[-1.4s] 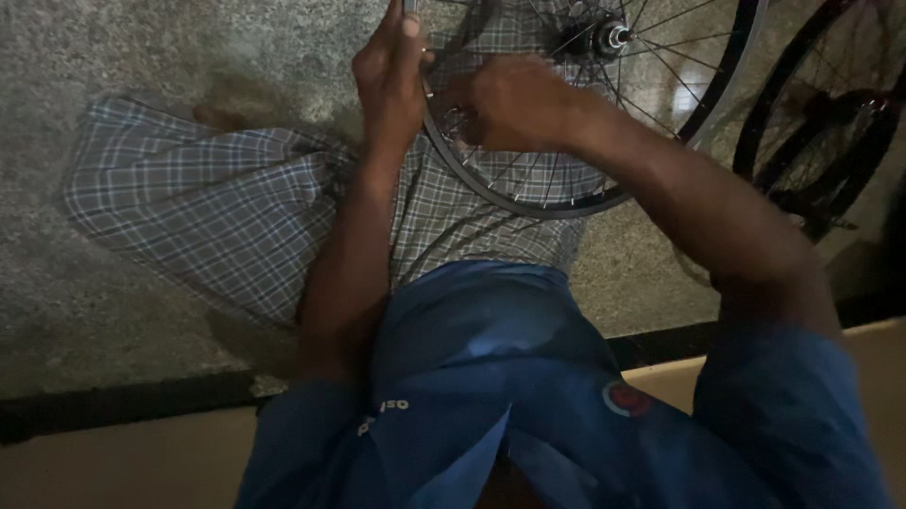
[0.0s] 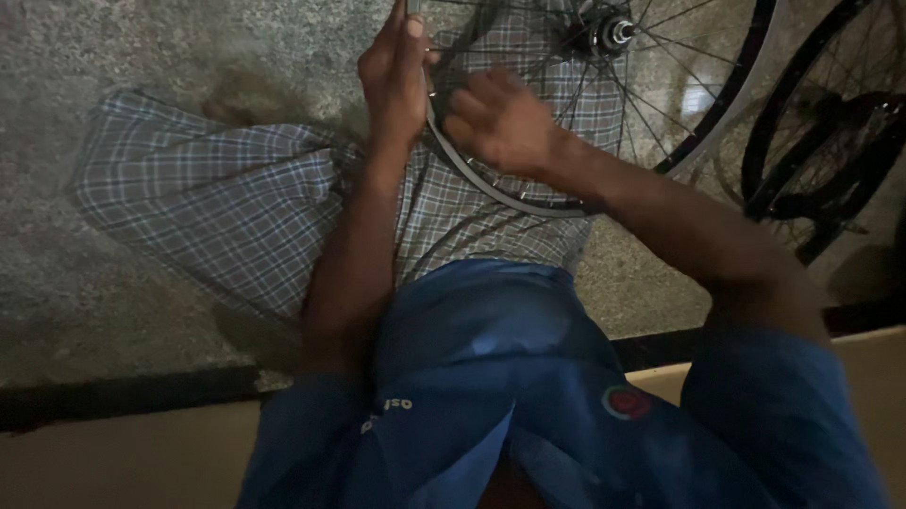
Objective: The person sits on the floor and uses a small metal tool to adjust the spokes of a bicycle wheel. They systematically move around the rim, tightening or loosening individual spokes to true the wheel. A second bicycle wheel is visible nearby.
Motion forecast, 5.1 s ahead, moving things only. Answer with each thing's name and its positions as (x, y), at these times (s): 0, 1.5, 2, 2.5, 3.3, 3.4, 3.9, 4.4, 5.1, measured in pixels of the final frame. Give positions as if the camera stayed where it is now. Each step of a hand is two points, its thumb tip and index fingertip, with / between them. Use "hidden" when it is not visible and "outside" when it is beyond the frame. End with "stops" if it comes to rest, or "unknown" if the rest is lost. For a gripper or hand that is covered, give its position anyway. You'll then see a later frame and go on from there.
small metal spoke wrench: hidden (463, 109) (447, 109) (442, 107) (446, 117) (447, 122) (453, 116) (443, 115) (444, 117)
left hand: (411, 23)/outside (436, 26)/(441, 7) (402, 27)/outside (388, 23)/outside (389, 16)/(416, 29) (395, 16)/(418, 35) (415, 24)/(427, 34) (405, 29)/(417, 35) (394, 32)/(408, 22)
right hand: (473, 133)/(467, 124) (483, 121)/(468, 93) (461, 134)/(455, 109) (463, 122)/(438, 94) (459, 133)/(453, 102) (455, 118)/(448, 98) (476, 123)/(442, 85) (466, 119)/(448, 96) (452, 129)/(461, 125)

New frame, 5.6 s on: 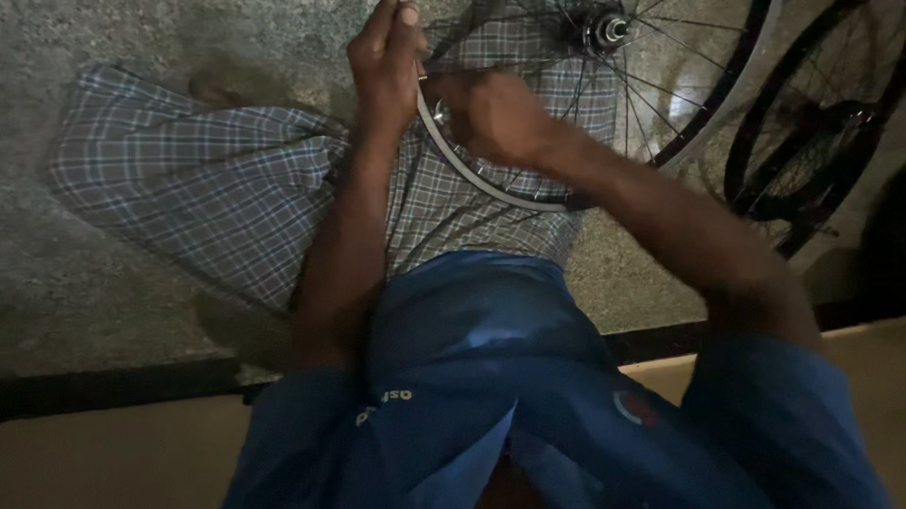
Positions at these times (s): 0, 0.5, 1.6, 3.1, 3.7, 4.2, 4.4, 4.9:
silver-rimmed bicycle wheel: (600, 31) (590, 19) (591, 25) (585, 26) (580, 36) (594, 42) (590, 41) (605, 42)
small metal spoke wrench: (442, 112) hidden (436, 97) hidden (429, 133) (448, 129) (463, 124) hidden
left hand: (407, 15)/outside (416, 12)/(421, 1) (389, 13)/outside (392, 7)/outside outside (413, 3)/(409, 32) (440, 18)/(430, 36) (430, 9)/(434, 24)
right hand: (464, 118)/(438, 95) (466, 132)/(455, 115) (443, 124)/(441, 117) (429, 109)/(440, 94) (429, 133)/(425, 118) (455, 136)/(442, 104) (472, 149)/(468, 110) (463, 152)/(462, 143)

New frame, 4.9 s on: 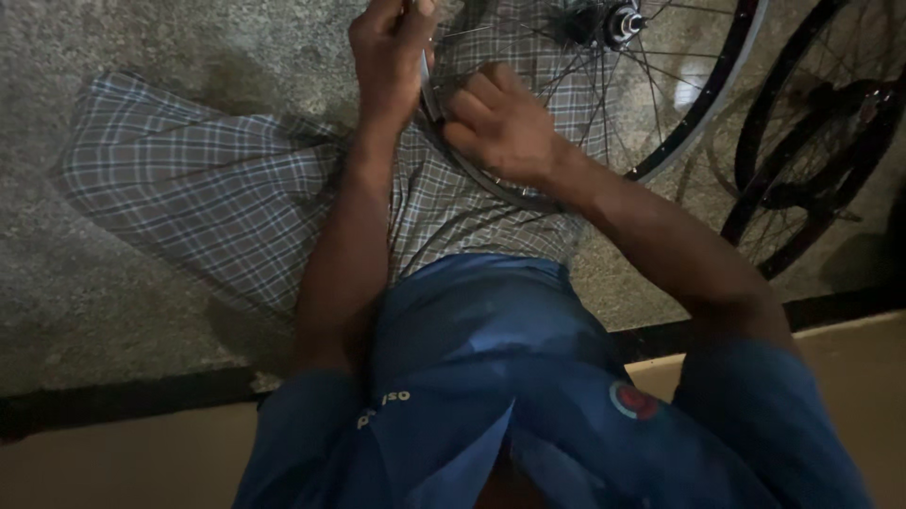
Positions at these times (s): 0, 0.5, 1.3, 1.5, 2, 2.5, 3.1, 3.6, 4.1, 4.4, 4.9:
small metal spoke wrench: hidden hidden (453, 102) (453, 104) (453, 108) (453, 113) (444, 108) (442, 111) (454, 116) (457, 114) (449, 128)
left hand: outside/(432, 14) (410, 11)/outside (427, 8)/(427, 11) (425, 11)/(426, 6) (414, 23)/outside (428, 18)/outside (415, 31)/(413, 2) (395, 11)/(420, 29) (411, 14)/(427, 31) (419, 13)/(425, 29) (390, 0)/(412, 7)
right hand: (465, 142)/(463, 133) (486, 81)/(476, 73) (467, 109)/(445, 88) (460, 125)/(453, 106) (440, 100)/(442, 96) (462, 133)/(435, 95) (458, 134)/(455, 121) (456, 132)/(440, 105) (460, 111)/(452, 94) (465, 140)/(446, 103) (460, 129)/(449, 110)

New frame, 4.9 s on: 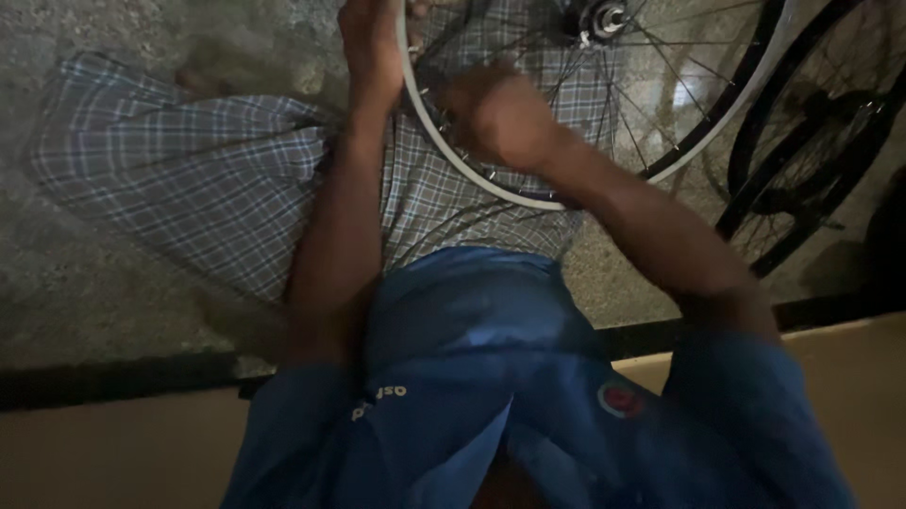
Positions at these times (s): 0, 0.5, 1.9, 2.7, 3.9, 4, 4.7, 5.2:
small metal spoke wrench: (446, 122) hidden (480, 77) (452, 109) (441, 109) (442, 110) (451, 114) (464, 90)
left hand: outside (381, 0)/outside (414, 5)/outside outside outside (415, 1)/outside (418, 8)/outside (415, 9)/outside
right hand: (458, 123)/(447, 104) (473, 95)/(460, 79) (480, 91)/(488, 81) (467, 110)/(449, 91) (459, 101)/(454, 88) (464, 105)/(460, 95) (460, 119)/(436, 94) (475, 98)/(471, 87)

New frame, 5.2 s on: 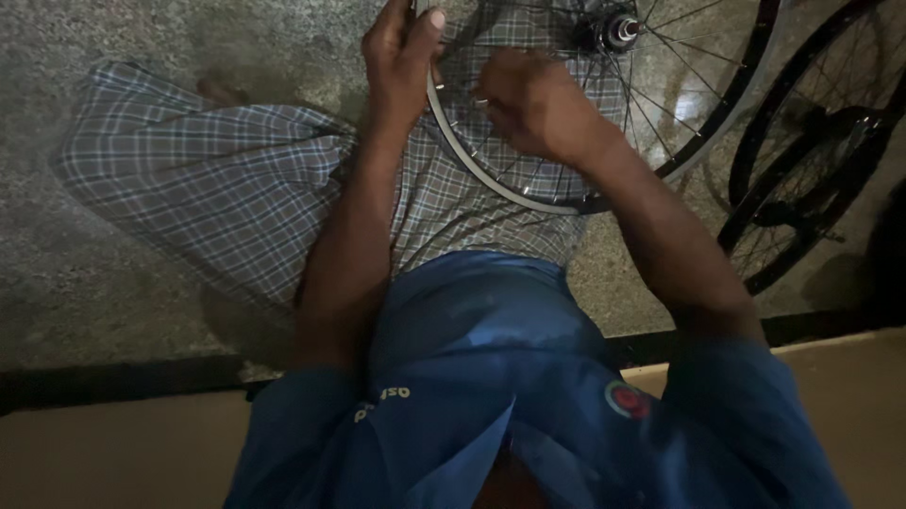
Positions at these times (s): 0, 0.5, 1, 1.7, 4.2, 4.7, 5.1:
silver-rimmed bicycle wheel: (609, 33) (614, 29) (615, 31) (613, 23) (846, 132) stops
small metal spoke wrench: (481, 102) hidden hidden (539, 77) hidden hidden hidden
right hand: (491, 110)/(488, 99) (479, 105)/(463, 74) (457, 91)/(462, 74) (547, 82)/(539, 87) (839, 106)/(839, 98) unknown

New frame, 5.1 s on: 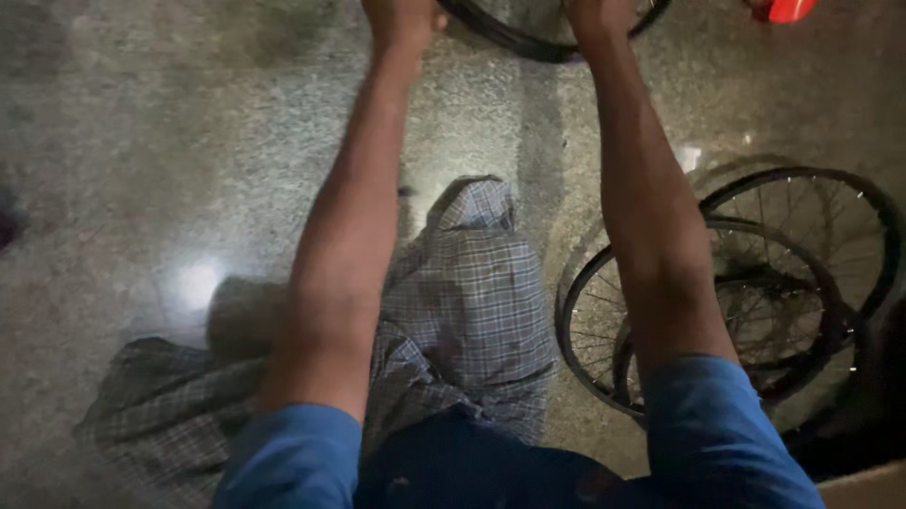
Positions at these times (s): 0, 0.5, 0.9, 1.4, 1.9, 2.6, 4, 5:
small metal spoke wrench: hidden (592, 103) (616, 80) (555, 78) (539, 99) (548, 112) (503, 149) hidden
silver-rimmed bicycle wheel: hidden (540, 22) (512, 59) (508, 43) (509, 36) (522, 42) (498, 69) (524, 56)

